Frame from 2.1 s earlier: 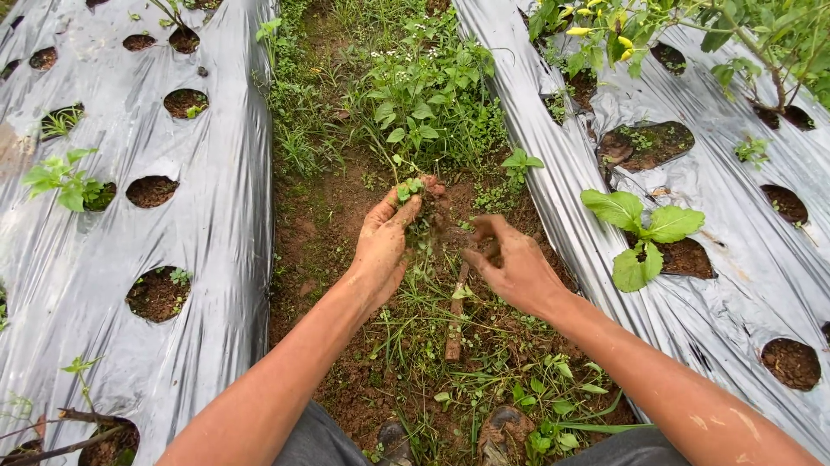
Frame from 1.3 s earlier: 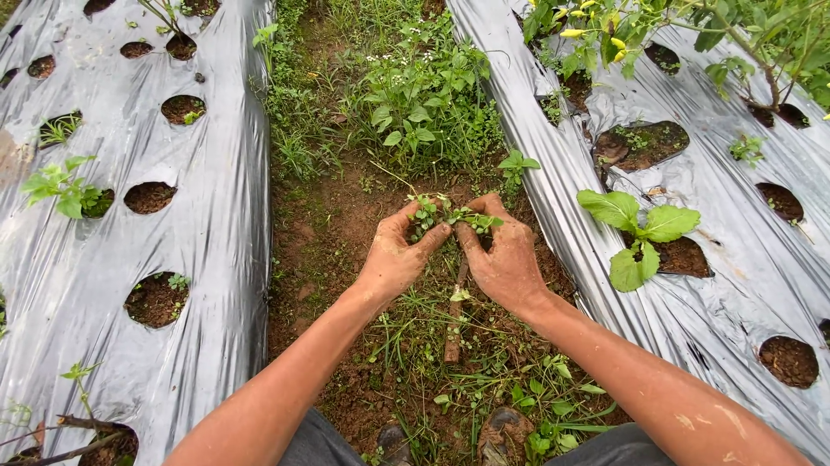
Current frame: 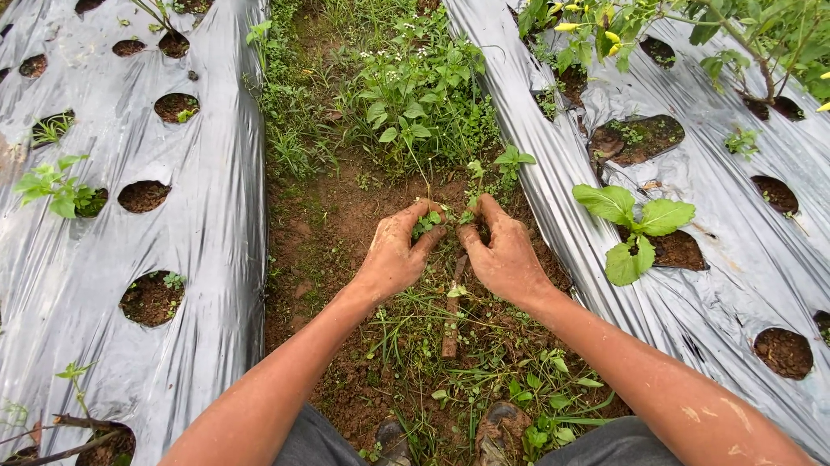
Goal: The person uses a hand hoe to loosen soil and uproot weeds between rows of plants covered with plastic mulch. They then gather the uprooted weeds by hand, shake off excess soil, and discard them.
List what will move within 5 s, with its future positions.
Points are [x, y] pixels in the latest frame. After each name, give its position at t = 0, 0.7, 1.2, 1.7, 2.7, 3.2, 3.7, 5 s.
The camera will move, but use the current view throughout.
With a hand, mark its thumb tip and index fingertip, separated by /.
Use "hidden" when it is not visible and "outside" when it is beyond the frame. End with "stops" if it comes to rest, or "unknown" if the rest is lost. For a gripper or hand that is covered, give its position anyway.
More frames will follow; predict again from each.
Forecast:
small clump of round-leaved weeds: [441, 217] [393, 214] [431, 260] [415, 264] hidden hidden hidden hidden
bunch of grassy weeds with muddy roots: [508, 168] [508, 168] [508, 168] [508, 168] [508, 168] [487, 195] [486, 176] [476, 182]
left hand: [441, 230]/[446, 222] [411, 228]/[413, 222] [431, 279]/[440, 258] [420, 282]/[426, 268] [503, 198]/[516, 179] [493, 206]/[491, 213] [484, 182]/[488, 173] [476, 186]/[487, 176]
right hand: [467, 231]/[462, 228] [492, 250]/[489, 248] [447, 275]/[440, 264] [517, 290]/[505, 283] [504, 233]/[501, 221] [497, 231]/[494, 223] [494, 232]/[492, 221] [496, 228]/[504, 207]

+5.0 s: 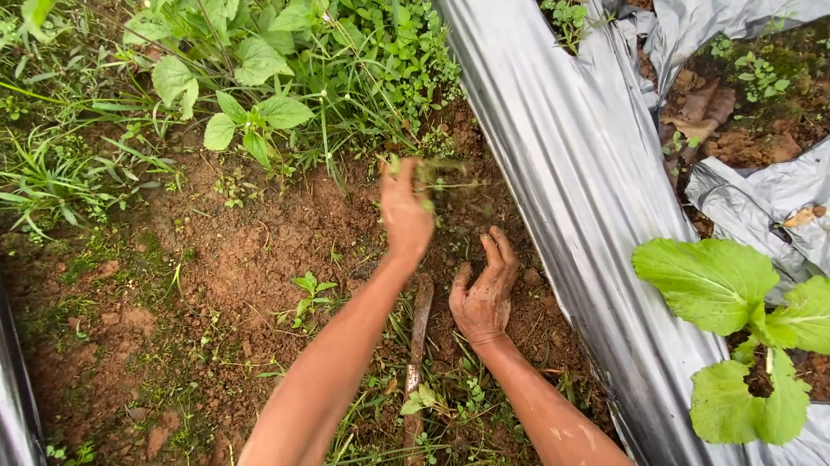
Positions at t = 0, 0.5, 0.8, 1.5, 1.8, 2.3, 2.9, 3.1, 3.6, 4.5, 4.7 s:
bunch of grassy weeds with muddy roots: [425, 181] [430, 190] [441, 221] [442, 237] [449, 221] [433, 216] [438, 220] [425, 228] outside hidden hidden
left hand: [428, 183]/[446, 163] [424, 188]/[418, 176] [431, 230]/[428, 202] [409, 243]/[424, 239] [436, 224]/[452, 173] [394, 224]/[416, 205] [419, 228]/[429, 205] [410, 240]/[405, 215] outside outside outside
right hand: [471, 262]/[482, 233] [467, 262]/[476, 232] [467, 264]/[473, 236] [465, 264]/[471, 236] [464, 266]/[471, 237] [464, 266]/[470, 238] [461, 268]/[468, 234] [464, 278]/[472, 238] outside unknown

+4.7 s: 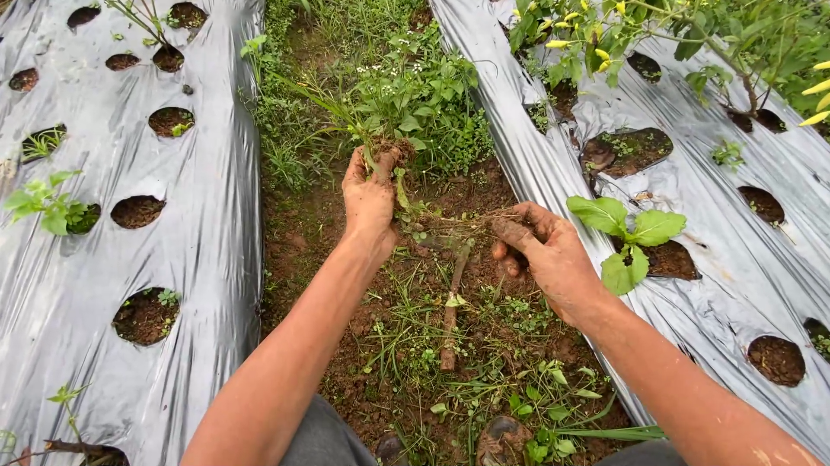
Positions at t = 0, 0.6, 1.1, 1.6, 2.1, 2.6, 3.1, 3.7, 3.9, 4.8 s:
bunch of grassy weeds with muddy roots: [381, 146] [351, 150] [396, 165] [381, 161] [417, 183] [460, 211] [474, 221] [468, 221] [469, 226] [488, 212]
thin leafy weed sprig: [447, 223] [499, 254] [442, 237] [474, 218] [444, 274] hidden hidden hidden hidden hidden
left hand: [387, 164]/[379, 150] [363, 166]/[337, 163] [415, 196]/[385, 173] [396, 180]/[373, 169] [423, 199]/[435, 189] [457, 229]/[454, 222] [458, 245]/[470, 249] [454, 247]/[460, 239] [458, 249]/[458, 239] [468, 228]/[468, 222]
right hand: [499, 224]/[493, 221] [520, 287]/[515, 268] [449, 248]/[442, 243] [516, 230]/[509, 225] [472, 237]/[480, 202] [493, 226]/[492, 224] [503, 232]/[498, 231] [475, 243]/[475, 232] [481, 248]/[478, 240] [493, 228]/[489, 227]

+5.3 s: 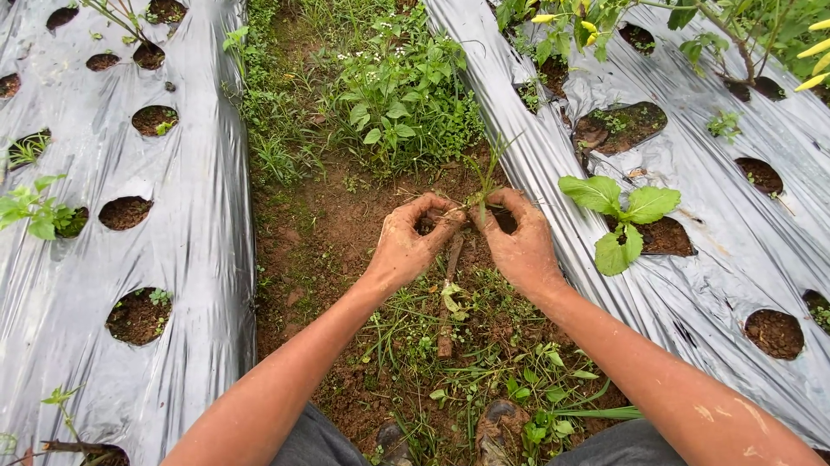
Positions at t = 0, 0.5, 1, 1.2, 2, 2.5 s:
hand hoe with curved blade and wooden handle: [449, 281] [449, 281] [449, 281] [449, 281] [449, 281] [452, 256]
bunch of grassy weeds with muddy roots: [479, 197] [523, 188] hidden hidden hidden hidden
left hand: [457, 217]/[456, 215] [447, 222]/[452, 246] [435, 308]/[437, 293] [418, 288]/[420, 274] [295, 278]/[303, 259] [380, 236]/[393, 225]
right hand: [477, 206]/[478, 200] [515, 202]/[509, 194] [532, 264]/[524, 246] [527, 258]/[519, 248] [498, 247]/[493, 231] [445, 268]/[445, 277]

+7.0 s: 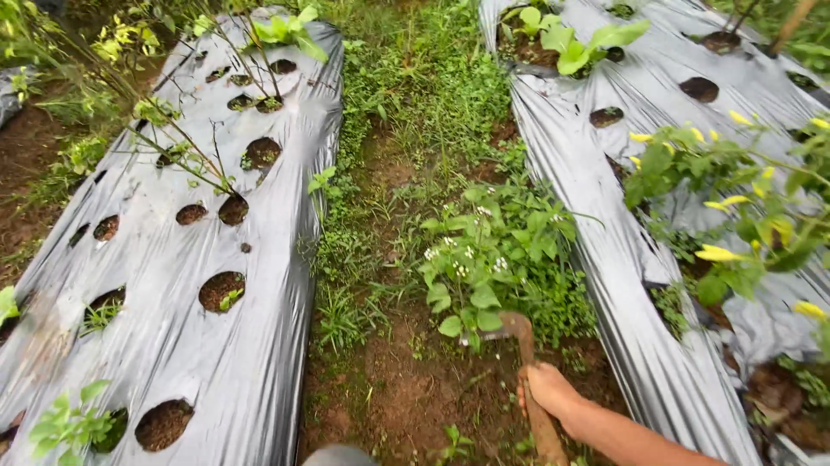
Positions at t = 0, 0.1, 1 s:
hand hoe with curved blade and wooden handle: [528, 369] [535, 378] [544, 451]
right hand: [525, 375]/[515, 381] [528, 374]/[518, 379] [548, 454]/[550, 451]

